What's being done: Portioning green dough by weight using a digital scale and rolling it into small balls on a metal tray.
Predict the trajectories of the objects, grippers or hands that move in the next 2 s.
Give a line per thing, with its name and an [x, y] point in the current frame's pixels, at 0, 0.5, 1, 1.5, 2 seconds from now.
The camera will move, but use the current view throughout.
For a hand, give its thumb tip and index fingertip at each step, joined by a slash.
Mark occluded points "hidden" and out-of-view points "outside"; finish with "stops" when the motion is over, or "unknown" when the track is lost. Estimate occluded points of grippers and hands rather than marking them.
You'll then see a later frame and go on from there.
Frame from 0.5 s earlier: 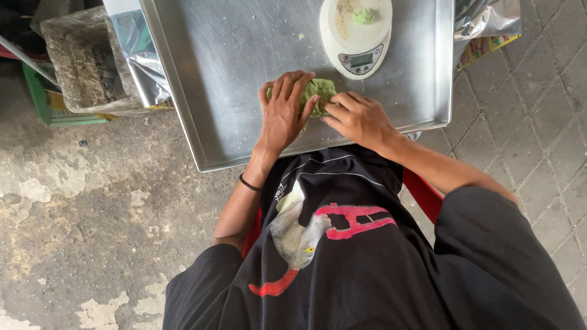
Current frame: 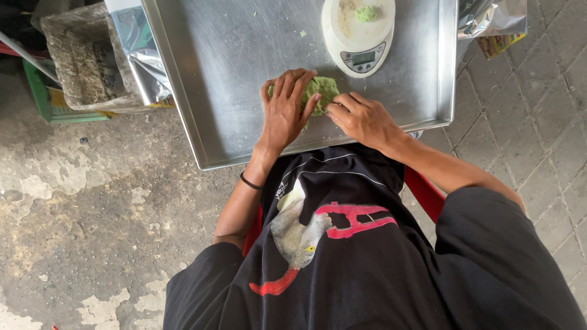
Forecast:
small green dough ball: [366, 14] [366, 14] [366, 14] [363, 15] [333, 49]
tiny pinch of green dough: hidden [335, 108] [385, 7] hidden hidden
right hand: [331, 111]/[330, 108] [336, 107]/[334, 103] [390, 11]/[388, 16] [365, 19]/[368, 6] [331, 61]/[340, 38]

